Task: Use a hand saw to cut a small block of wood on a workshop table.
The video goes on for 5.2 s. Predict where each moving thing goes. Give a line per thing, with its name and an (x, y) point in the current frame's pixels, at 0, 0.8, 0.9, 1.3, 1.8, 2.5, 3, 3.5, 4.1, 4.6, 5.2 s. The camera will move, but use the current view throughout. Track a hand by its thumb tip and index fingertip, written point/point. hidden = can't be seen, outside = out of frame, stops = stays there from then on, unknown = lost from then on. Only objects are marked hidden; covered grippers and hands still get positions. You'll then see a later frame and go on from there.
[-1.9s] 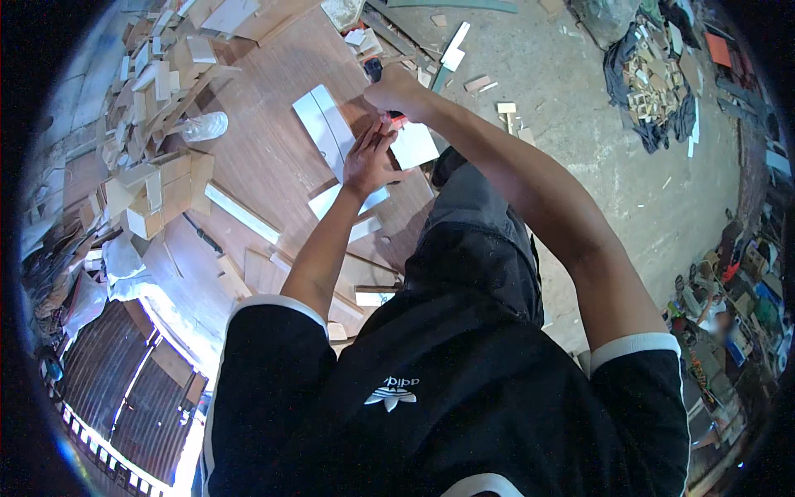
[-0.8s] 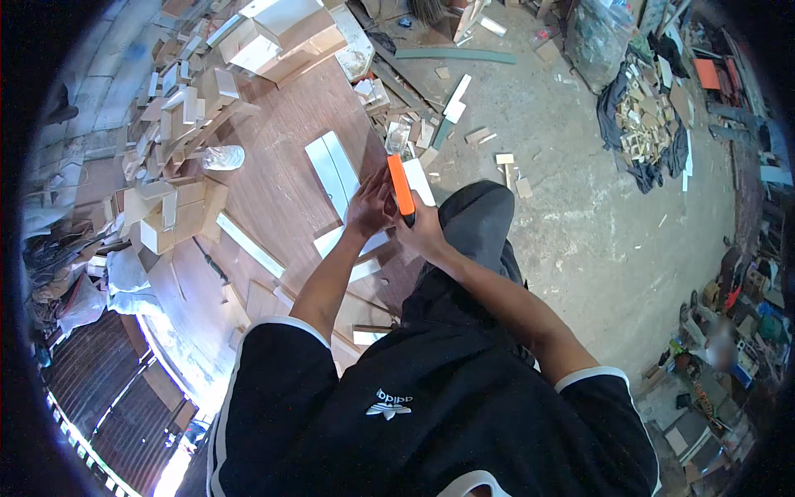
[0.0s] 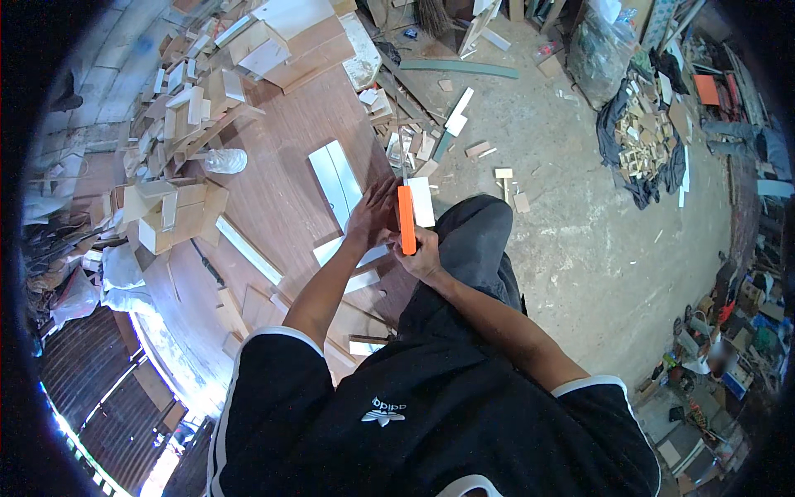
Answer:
hand saw with orange and black handle: (405, 196) (412, 184) (410, 175) (426, 163) (466, 161) (449, 197) (455, 221) (458, 230) (444, 247) (435, 255) (428, 257)
small white wooden block: (419, 203) (421, 202) (399, 205) (417, 208) (421, 200) (397, 195) (404, 197) stops
left hand: (391, 235)/(394, 186) (399, 227)/(397, 184) (399, 233)/(396, 187) (409, 230)/(410, 182) (415, 229)/(415, 184) (393, 227)/(380, 181) (401, 230)/(386, 183) stops
right hand: (394, 245)/(397, 242) (402, 237)/(404, 237) (404, 221)/(405, 223) (427, 155)/(432, 162) (463, 156)/(470, 163) (448, 229)/(448, 226) (455, 265)/(456, 259) (464, 292)/(465, 280) (455, 327)/(458, 310) (448, 332)/(448, 313) (440, 337)/(441, 315)

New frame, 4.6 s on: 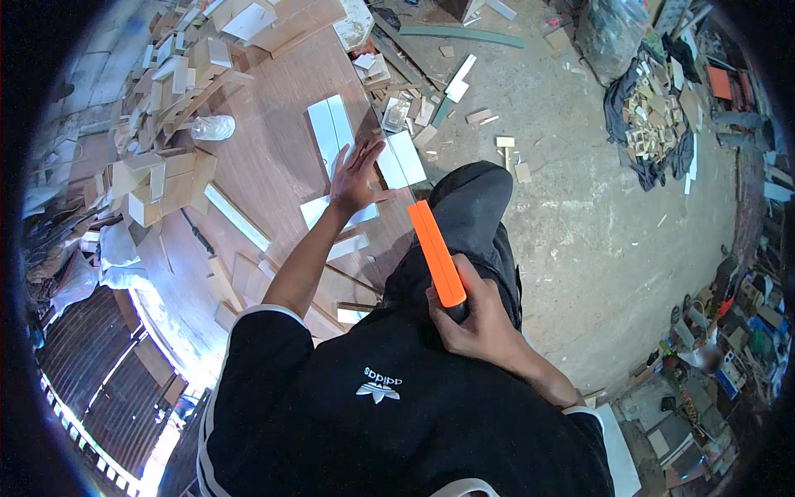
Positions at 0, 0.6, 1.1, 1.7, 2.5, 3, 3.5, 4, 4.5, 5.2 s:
hand saw with orange and black handle: (422, 216) (414, 218) (402, 209) (401, 208) (405, 193) (395, 192) (394, 181) (396, 193) stops
left hand: (394, 194)/(381, 143) (394, 193)/(382, 143) (381, 166)/(379, 139) (387, 131)/(377, 122) (384, 130)/(376, 122) (386, 135)/(377, 126) (391, 134)/(378, 123) stops
right hand: (433, 301)/(434, 280) (425, 306)/(426, 281) (413, 294)/(413, 267) (409, 295)/(408, 261) (416, 284)/(423, 251) (405, 285)/(412, 249) (403, 270)/(406, 232) (404, 287)/(404, 240) (404, 275)/(403, 232) (407, 275)/(404, 234)

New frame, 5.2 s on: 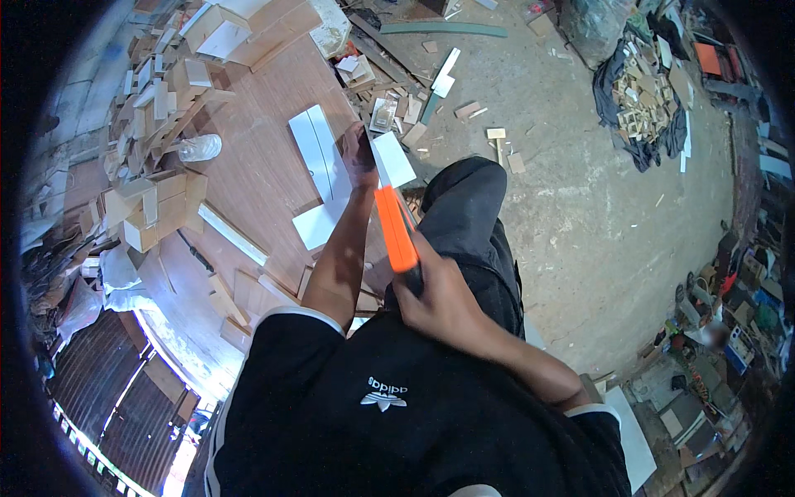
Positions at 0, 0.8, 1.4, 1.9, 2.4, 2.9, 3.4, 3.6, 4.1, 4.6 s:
hand saw with orange and black handle: (386, 199) (385, 192) (387, 187) (382, 194) (394, 201) (380, 178) (385, 203) (393, 203) (385, 194) (376, 196)
right hand: (402, 285)/(395, 244) (400, 278)/(393, 238) (403, 268)/(396, 227) (402, 277)/(392, 231) (400, 276)/(403, 249) (399, 259)/(389, 224) (404, 285)/(397, 253) (405, 285)/(398, 246) (402, 279)/(394, 242) (395, 280)/(390, 246)

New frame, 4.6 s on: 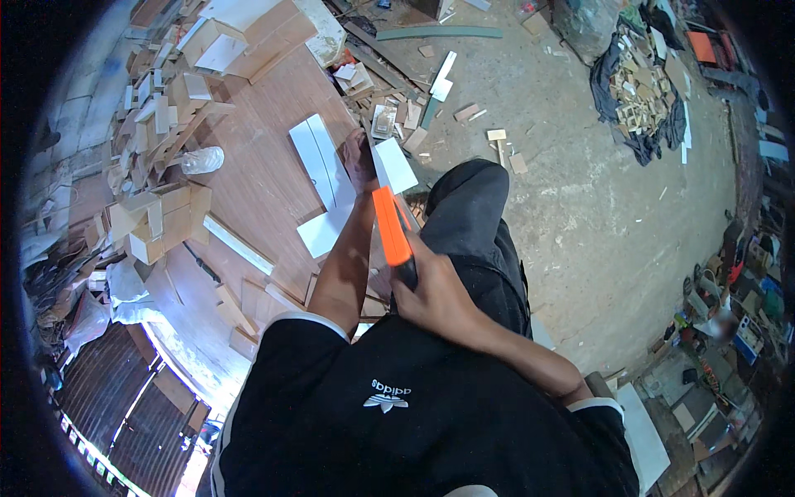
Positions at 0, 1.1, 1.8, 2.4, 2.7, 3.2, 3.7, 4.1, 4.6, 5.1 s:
hand saw with orange and black handle: (384, 199) (389, 173) (367, 119) (367, 140) (374, 160) (396, 207) (390, 180) (393, 184) (389, 199) (402, 213)
small white wooden block: (393, 166) (401, 160) (396, 187) (400, 154) (401, 158) (398, 165) stops
right hand: (404, 281)/(399, 247) (393, 236)/(397, 205) (359, 146)/(368, 143) (365, 176)/(370, 155) (379, 211)/(378, 182) (411, 293)/(405, 247) (407, 249)/(405, 228) (410, 256)/(405, 237) (401, 273)/(401, 247) (413, 283)/(410, 263)

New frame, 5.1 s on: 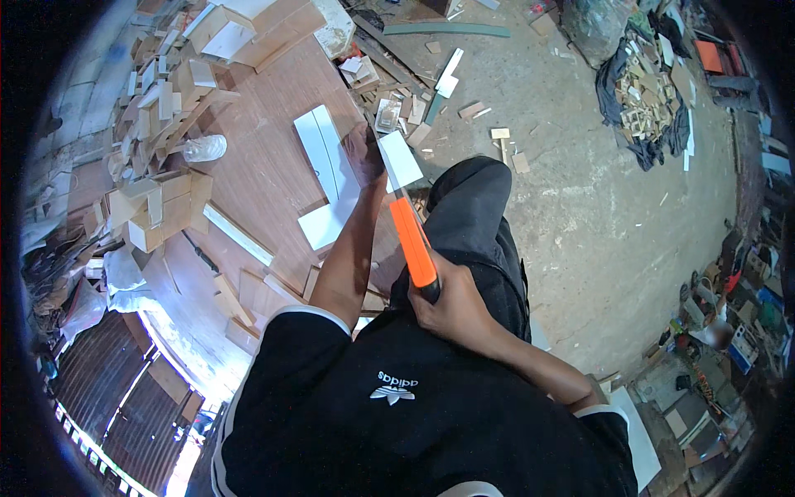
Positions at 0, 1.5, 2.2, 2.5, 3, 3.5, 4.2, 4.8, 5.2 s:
hand saw with orange and black handle: (401, 209) (395, 205) (403, 204) (394, 134) (362, 125) (367, 155) (398, 208) (393, 180) (389, 176)
small white wooden block: (396, 160) (396, 162) (401, 161) (398, 170) (393, 185) (398, 156) stops
left hand: (375, 132)/(365, 126) (377, 131)/(363, 124) (376, 136)/(362, 125) (383, 137)/(367, 127) (386, 141)/(371, 130) (382, 150)/(369, 139) (378, 130)/(366, 124) (375, 129)/(364, 124) (370, 129)/(363, 124)
right hand: (411, 279)/(408, 260) (407, 282)/(403, 250) (409, 289)/(409, 253) (386, 186)/(399, 162) (363, 148)/(368, 141) (372, 202)/(378, 179) (417, 291)/(407, 245) (411, 255)/(402, 218) (404, 247)/(396, 210)

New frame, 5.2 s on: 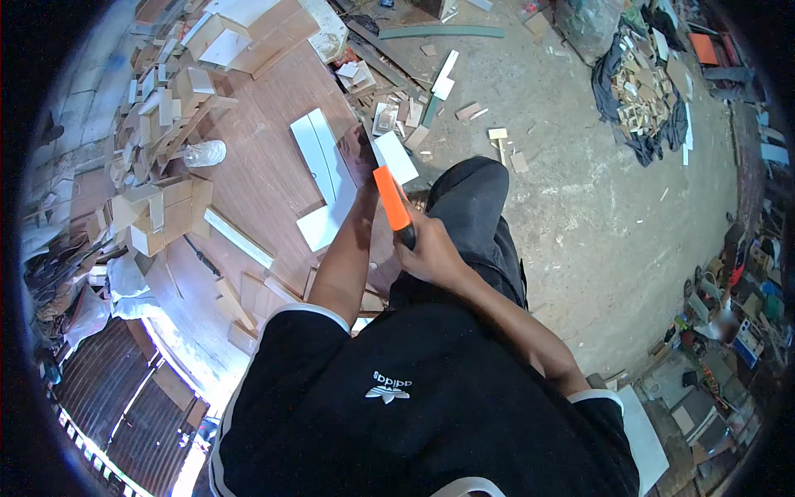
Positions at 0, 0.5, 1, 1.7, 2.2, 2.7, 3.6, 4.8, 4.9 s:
hand saw with orange and black handle: (383, 176) (366, 137) (375, 160) (382, 196) (346, 183) (369, 160) (365, 141) (382, 189) (389, 203)
small white wooden block: (394, 158) (392, 140) (396, 156) (389, 163) (365, 189) hidden hidden (390, 161) (393, 161)
left hand: (366, 133)/(359, 128) (384, 131)/(370, 122) (372, 131)/(361, 125) (367, 135)/(355, 131) (337, 162)/(319, 156) unknown
right hand: (400, 245)/(390, 209) (373, 176)/(375, 165) (390, 221)/(382, 191) (401, 271)/(392, 233) (280, 166)/(295, 171) (324, 135)/(335, 142) (368, 179)/(372, 146) (399, 255)/(391, 224) (406, 283)/(402, 244)

